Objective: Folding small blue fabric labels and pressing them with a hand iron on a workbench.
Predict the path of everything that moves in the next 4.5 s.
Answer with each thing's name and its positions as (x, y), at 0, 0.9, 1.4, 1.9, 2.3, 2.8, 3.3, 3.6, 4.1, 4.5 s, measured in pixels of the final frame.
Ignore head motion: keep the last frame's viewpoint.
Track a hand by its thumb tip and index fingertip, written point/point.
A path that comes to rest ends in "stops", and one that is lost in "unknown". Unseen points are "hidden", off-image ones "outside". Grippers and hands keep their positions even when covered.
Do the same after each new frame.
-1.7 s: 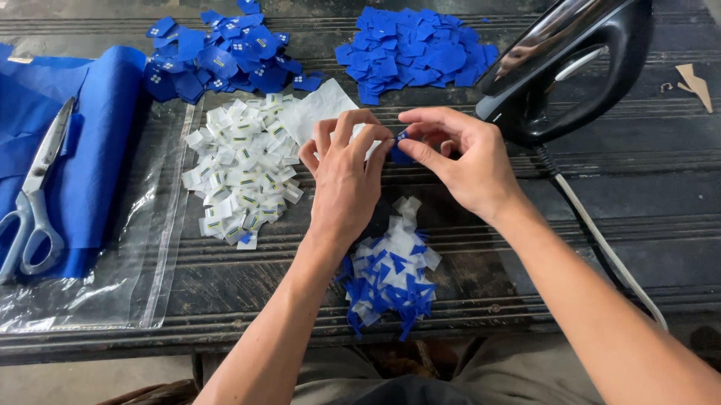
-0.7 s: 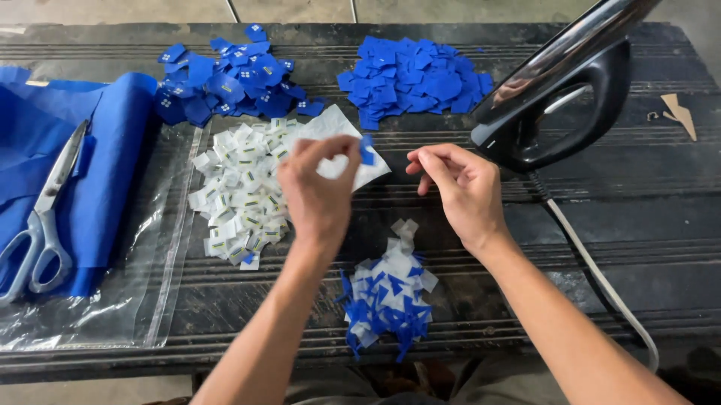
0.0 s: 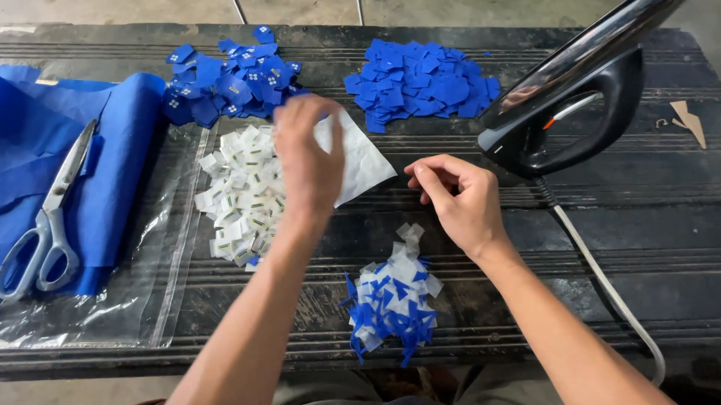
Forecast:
white pressing paper sheet: (355, 158) (340, 137) (343, 134) (349, 135) (348, 135) (345, 140) stops
left hand: (333, 119)/(341, 113) (385, 166)/(384, 159) (385, 169)/(387, 160) (383, 169)/(386, 162) (378, 168)/(384, 163) (374, 165)/(386, 154) stops
right hand: (418, 168)/(405, 171) (405, 160)/(400, 141) (410, 158)/(401, 139) (404, 130)/(392, 121) (393, 120)/(391, 109) (390, 120)/(403, 106) (394, 112)/(403, 107) (396, 113)/(401, 103) stops

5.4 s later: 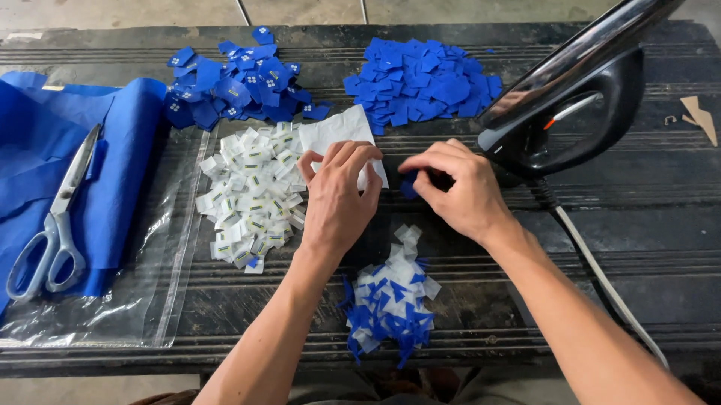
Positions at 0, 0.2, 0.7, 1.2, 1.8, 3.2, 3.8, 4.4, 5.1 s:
small blue fabric piece: (410, 185) (405, 171) stops
left hand: (371, 171)/(381, 160) (376, 170)/(380, 156) (378, 170)/(381, 146) (282, 159)/(286, 142) (273, 177)/(260, 155) (406, 150)/(408, 143) (400, 151)/(389, 130) (404, 159)/(396, 142) (401, 182)/(396, 174)
right hand: (419, 172)/(401, 167) (402, 168)/(394, 150) (406, 172)/(406, 161) (413, 167)/(412, 161) (419, 167)/(412, 159) (412, 162)/(411, 156) (413, 164)/(415, 149) (404, 171)/(411, 160) (411, 168)/(409, 163)

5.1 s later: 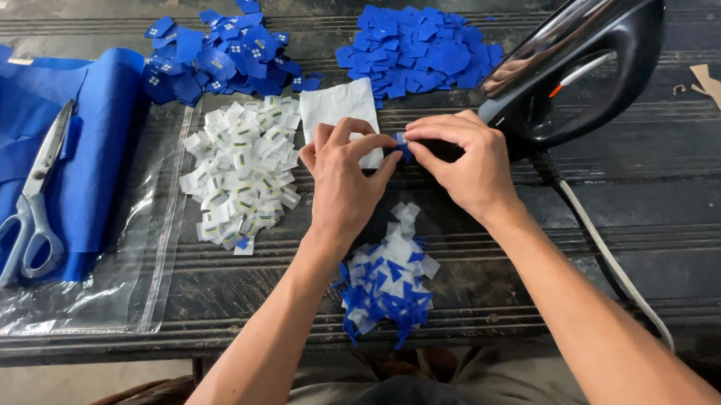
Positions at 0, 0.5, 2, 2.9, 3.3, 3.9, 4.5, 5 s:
white pressing paper sheet: (339, 115) (339, 115) (337, 116) (386, 123) (391, 131) (394, 141) (400, 147) (400, 149)
left hand: (398, 157)/(392, 149) (398, 157)/(393, 148) (363, 141)/(349, 129) (417, 151)/(409, 136) (364, 136)/(341, 109) (375, 145)/(358, 118) (400, 160)/(391, 138) (397, 160)/(386, 134)
right hand: (408, 141)/(405, 135) (408, 143)/(407, 121) (413, 147)/(410, 121) (422, 122)/(420, 131) (426, 117)/(423, 136) (431, 131)/(433, 108) (414, 146)/(415, 132) (414, 147)/(416, 132)

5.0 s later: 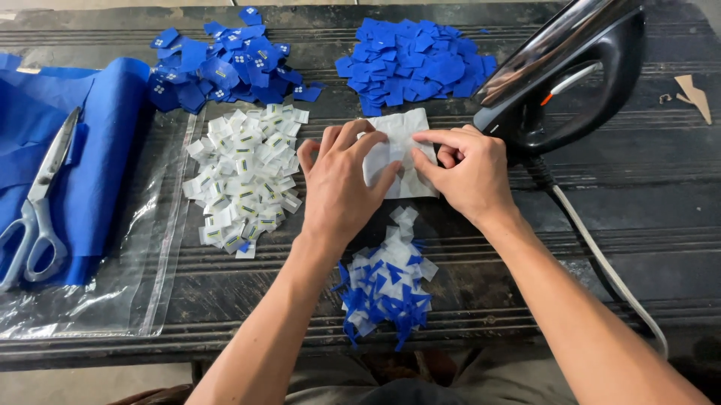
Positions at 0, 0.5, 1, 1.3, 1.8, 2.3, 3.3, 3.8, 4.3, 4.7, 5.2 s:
black and chrome hand iron: (566, 71) (566, 71) (566, 71) (566, 71) (552, 68) (516, 128) (518, 148) (518, 146) (514, 148) (524, 97) (547, 57)
left hand: (396, 165)/(384, 141) (396, 168)/(384, 143) (398, 167)/(386, 144) (397, 168)/(385, 145) (399, 169)/(385, 143) (400, 171)/(382, 143) (401, 179)/(382, 140) stops
right hand: (412, 153)/(414, 139) (417, 147)/(417, 140) (572, 112)/(585, 152) (584, 86)/(613, 117) (594, 49)/(597, 63) (467, 76)/(519, 85) (450, 124)/(502, 123) (451, 124)/(504, 122) (450, 125)/(504, 124) (501, 44)/(541, 61) (628, 12)/(590, 62)

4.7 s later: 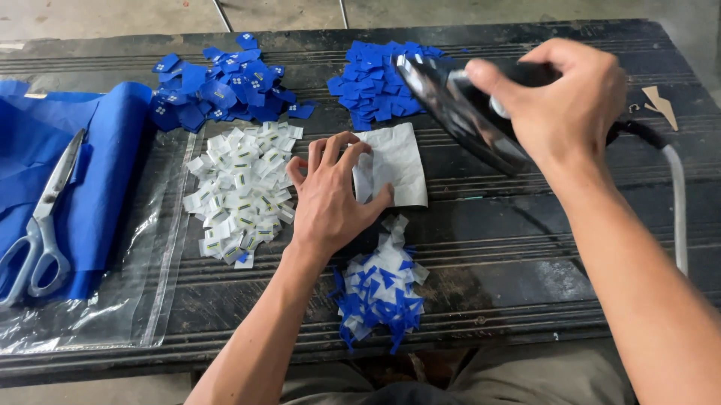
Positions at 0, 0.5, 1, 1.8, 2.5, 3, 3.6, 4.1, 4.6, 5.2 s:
white pressing paper sheet: (390, 165) (390, 165) (390, 166) (386, 162) (382, 144) (384, 139) (384, 138) (384, 140) (379, 136) (307, 124)
black and chrome hand iron: (501, 110) (517, 74) (523, 75) (529, 62) stops
left hand: (390, 188)/(371, 156) (389, 187)/(369, 153) (390, 187)/(371, 152) (408, 202)/(391, 164) (389, 165)/(385, 161) (380, 155)/(380, 159) (377, 156)/(376, 156) (376, 156)/(371, 154) (362, 152)/(362, 150) (319, 140)/(330, 139)
right hand: (476, 63)/(513, 78) (581, 35)/(554, 78) (583, 58)/(556, 85) (428, 156)/(427, 148) (424, 145)/(432, 140) (395, 167)/(406, 163) (396, 172)/(399, 163) (396, 172)/(395, 160) (397, 173)/(392, 149) (393, 173)/(391, 166)

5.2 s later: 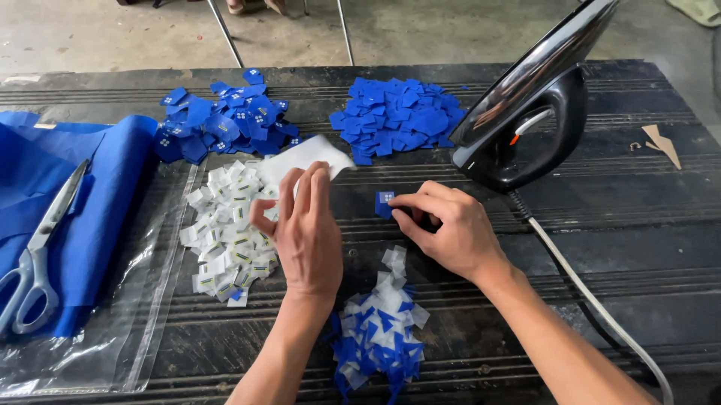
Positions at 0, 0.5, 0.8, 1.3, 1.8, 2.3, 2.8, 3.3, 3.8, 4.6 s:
small blue fabric piece: (384, 204) (388, 205) (387, 203) (388, 202) (390, 201) (391, 196) (394, 191) stops
left hand: (318, 180)/(329, 180) (385, 203)/(380, 187) (384, 210)/(383, 197) (382, 205)/(389, 194) (381, 203)/(382, 172) (383, 197)/(376, 169) (385, 199)/(373, 162) (383, 197)/(373, 162) (383, 195)/(373, 162) (389, 197)/(373, 163)
right hand: (393, 212)/(391, 204) (393, 211)/(393, 190) (393, 210)/(390, 188) (389, 206)/(389, 186) (394, 205)/(389, 182) (399, 197)/(396, 188) (398, 199)/(398, 192) (397, 196)/(395, 193) (401, 193)/(400, 188) (400, 200)/(398, 189)

